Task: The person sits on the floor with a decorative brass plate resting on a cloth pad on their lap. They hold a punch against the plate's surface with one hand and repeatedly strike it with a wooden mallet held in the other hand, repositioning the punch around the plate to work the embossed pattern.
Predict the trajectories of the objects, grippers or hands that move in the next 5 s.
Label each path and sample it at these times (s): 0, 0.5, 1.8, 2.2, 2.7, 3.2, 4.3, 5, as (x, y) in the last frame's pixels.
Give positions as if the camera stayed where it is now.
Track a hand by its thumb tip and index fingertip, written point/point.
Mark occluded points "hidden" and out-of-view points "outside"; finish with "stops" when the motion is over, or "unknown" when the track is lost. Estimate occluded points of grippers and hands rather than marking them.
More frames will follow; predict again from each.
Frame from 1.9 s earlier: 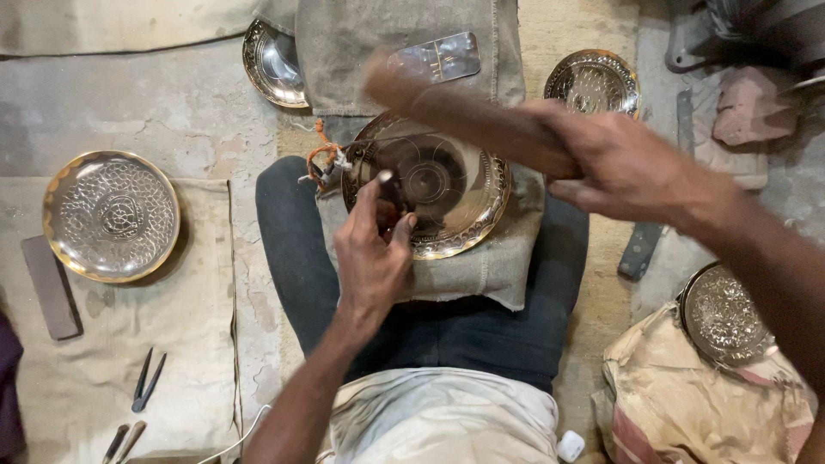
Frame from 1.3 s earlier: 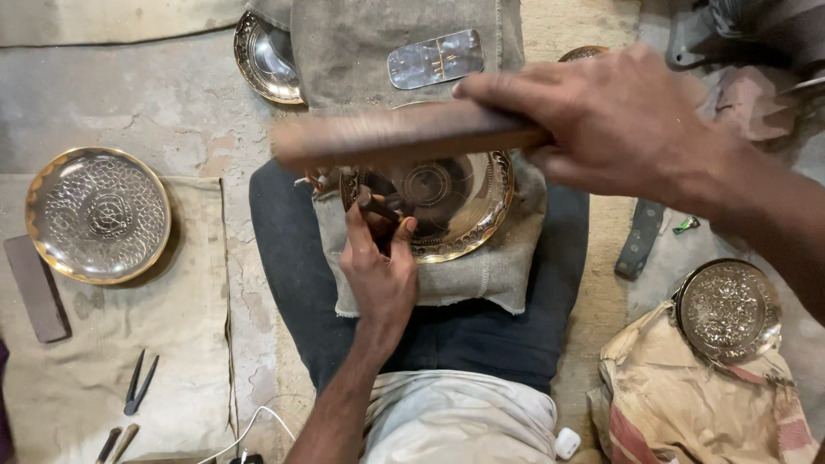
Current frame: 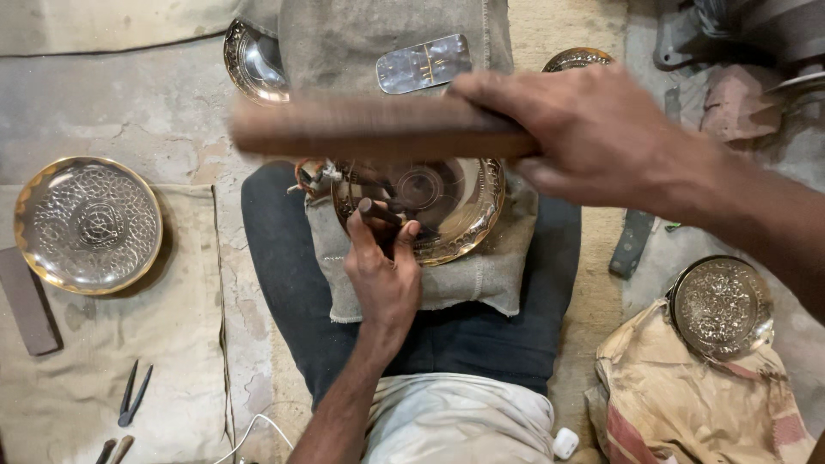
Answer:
wooden mallet stick: (451, 128) (506, 148) (562, 202) (552, 155) (579, 201) (554, 247) (513, 155) (506, 142)
small metal punch: (380, 214) (401, 198) (444, 198) (435, 193) (445, 198) (468, 224) (380, 212) (399, 189)
left hand: (408, 225)/(377, 201) (416, 224)/(400, 182) (419, 224)/(458, 178) (434, 224)/(437, 180) (426, 214)/(473, 187) (433, 227)/(475, 219) (399, 216)/(366, 191) (407, 216)/(401, 173)
right hand: (510, 150)/(453, 96) (561, 170)/(511, 107) (560, 237)/(580, 180) (574, 221)/(561, 148) (562, 256)/(596, 196) (552, 266)/(579, 231) (553, 169)/(500, 123) (561, 166)/(522, 110)

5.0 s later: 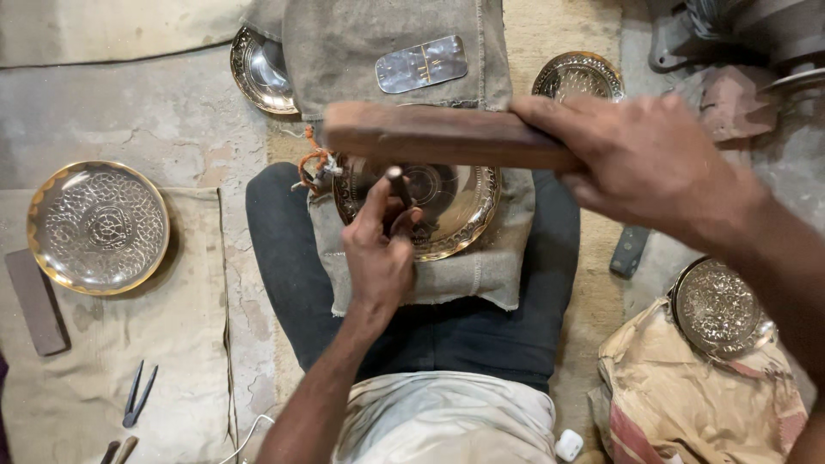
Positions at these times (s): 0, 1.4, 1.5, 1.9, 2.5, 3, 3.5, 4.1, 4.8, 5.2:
wooden mallet stick: (503, 140) (557, 180) (540, 169) (494, 129) (506, 163) (540, 158) (549, 220) (541, 191) (440, 142) (490, 169)
small metal punch: (400, 188) (435, 181) (431, 177) (386, 189) (407, 181) (425, 175) (454, 198) (440, 190) (368, 198) (394, 192)
left hand: (407, 215)/(402, 173) (416, 194)/(456, 167) (412, 195)/(442, 159) (398, 204)/(386, 169) (399, 192)/(388, 173) (419, 196)/(430, 153) (415, 209)/(469, 185) (394, 207)/(449, 181) (397, 210)/(368, 185) (414, 200)/(412, 184)
right hand: (557, 163)/(518, 110) (567, 218)/(575, 159) (562, 201)/(569, 141) (545, 167)/(516, 108) (548, 182)/(515, 125) (557, 193)/(570, 149) (567, 244)/(582, 204) (554, 209)/(565, 168) (507, 157)/(462, 108) (548, 198)/(518, 130)

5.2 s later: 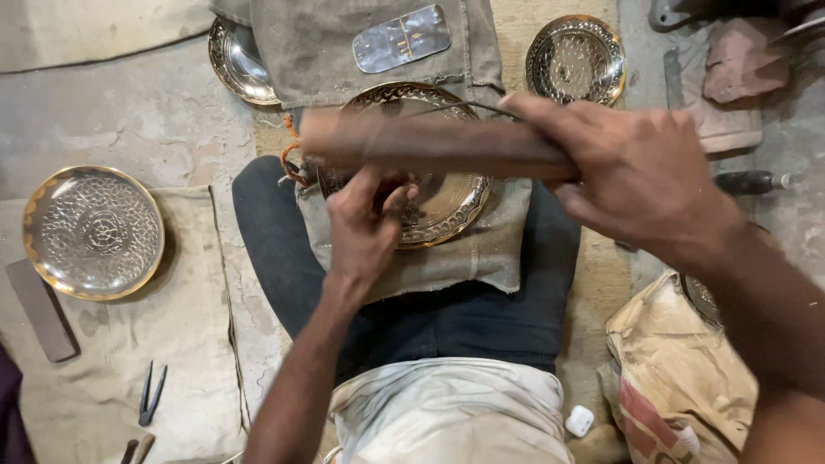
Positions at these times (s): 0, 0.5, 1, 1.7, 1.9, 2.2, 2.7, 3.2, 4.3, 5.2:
wooden mallet stick: (483, 147) (524, 120) (538, 218) (566, 182) (532, 127) (513, 114) (548, 169) (571, 260) (530, 135) (454, 124)
small metal punch: (386, 178) (418, 168) (451, 188) (387, 160) (387, 176) (390, 176) (447, 175) (479, 236) (415, 172) (379, 193)
left hand: (407, 185)/(404, 168) (400, 191)/(418, 148) (407, 207)/(462, 173) (406, 187)/(397, 139) (412, 196)/(386, 158) (401, 200)/(385, 156) (406, 208)/(445, 163) (430, 233)/(487, 227) (415, 204)/(415, 149) (404, 208)/(372, 180)
right hand: (545, 174)/(510, 104) (569, 183)/(557, 116) (552, 259)/(578, 207) (554, 226)/(590, 177) (561, 150)/(566, 99) (554, 138)/(523, 76) (577, 231)/(577, 169) (559, 233)/(580, 210) (568, 163)/(571, 114) (533, 133)/(503, 115)

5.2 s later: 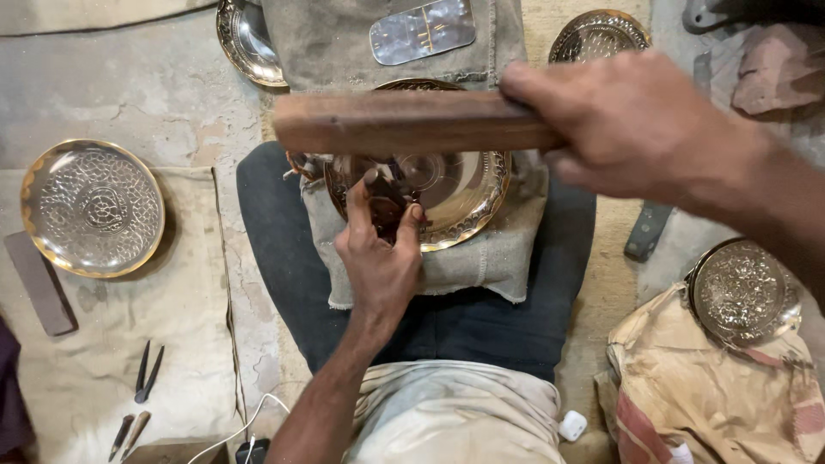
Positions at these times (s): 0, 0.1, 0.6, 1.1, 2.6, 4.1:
wooden mallet stick: (470, 121) (520, 128) (515, 106) (558, 134) (562, 104) (620, 205)
small metal punch: (387, 188) (384, 195) (395, 190) (448, 176) (414, 177) (504, 196)
left hand: (412, 206)/(380, 175) (420, 203)/(389, 172) (421, 202)/(400, 188) (417, 213)/(450, 159) (422, 205)/(410, 158) (456, 189)/(511, 185)
right hand: (553, 137)/(523, 116) (549, 129)/(526, 110) (551, 117)/(529, 94) (600, 199)/(588, 142) (598, 125)/(572, 67) (584, 249)/(631, 218)

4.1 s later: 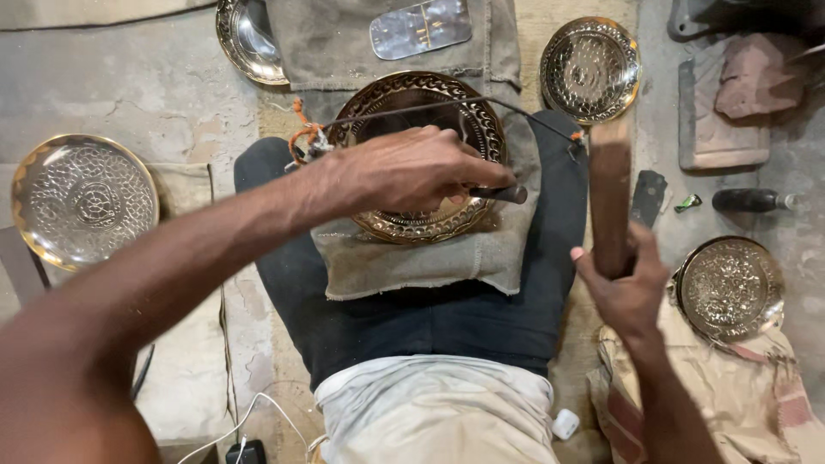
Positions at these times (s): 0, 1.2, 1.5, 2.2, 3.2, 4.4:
wooden mallet stick: (610, 204) (556, 127) (557, 124) (583, 267) (619, 245) (532, 142)
small metal punch: (498, 193) (398, 176) (406, 175) (496, 229) (493, 212) (399, 188)
left hand: (451, 186)/(504, 182) (428, 182)/(402, 161) (429, 181)/(405, 151) (467, 205)/(498, 216) (445, 195)/(479, 198) (425, 190)/(411, 160)
right hand: (576, 247)/(620, 216) (604, 135)/(572, 86) (596, 144)/(567, 89) (579, 233)/(606, 233) (569, 201)/(586, 207) (567, 156)/(542, 109)

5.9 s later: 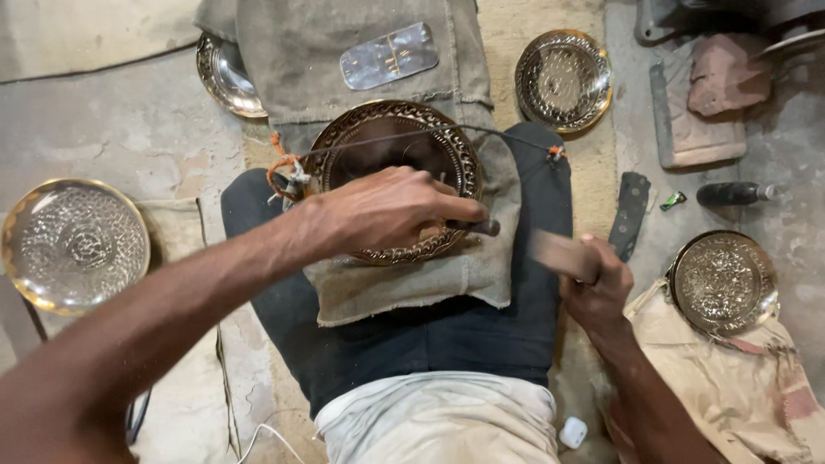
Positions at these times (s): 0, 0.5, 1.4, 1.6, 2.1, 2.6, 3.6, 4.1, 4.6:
wooden mallet stick: (571, 259) (562, 227) (559, 153) (547, 140) (532, 141) (455, 87) (621, 219) (563, 248) (574, 150)
small metal punch: (473, 226) (486, 215) (428, 171) (401, 178) (395, 180) (389, 182) (482, 207) (481, 236) (399, 179)
left hand: (438, 222)/(487, 216) (446, 203)/(479, 208) (409, 188)/(444, 144) (407, 195)/(412, 150) (406, 193)/(383, 177) (414, 194)/(388, 170) (451, 206)/(500, 197) (445, 216)/(480, 223) (416, 202)/(403, 160)
right hand: (555, 249)/(582, 222) (544, 239)/(590, 207) (575, 183)/(581, 127) (585, 163)/(564, 100) (567, 134)/(564, 86) (556, 120)/(556, 77) (566, 220)/(577, 216) (569, 207)/(586, 213) (582, 186)/(600, 149)

